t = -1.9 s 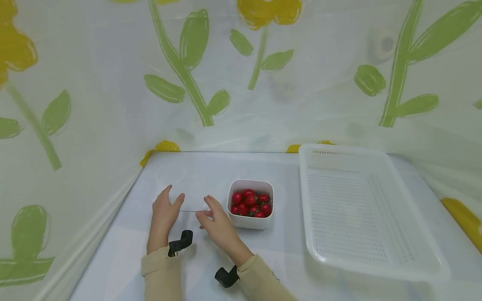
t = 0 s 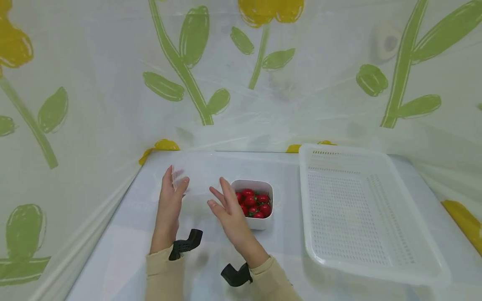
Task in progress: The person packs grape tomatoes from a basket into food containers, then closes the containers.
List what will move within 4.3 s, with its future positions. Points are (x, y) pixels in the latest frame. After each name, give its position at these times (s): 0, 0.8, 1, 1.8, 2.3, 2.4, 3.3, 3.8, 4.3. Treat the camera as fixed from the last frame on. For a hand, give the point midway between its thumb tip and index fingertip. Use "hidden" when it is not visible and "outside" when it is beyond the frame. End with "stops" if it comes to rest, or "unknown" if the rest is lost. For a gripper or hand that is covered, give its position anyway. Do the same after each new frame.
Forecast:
translucent square plastic lid: (199, 185) (236, 181) (243, 187) (248, 197) stops
left hand: (176, 172) (215, 172) (218, 173) (233, 185) (233, 185) stops
right hand: (213, 188) (251, 182) (256, 188) (260, 188) (262, 188) stops

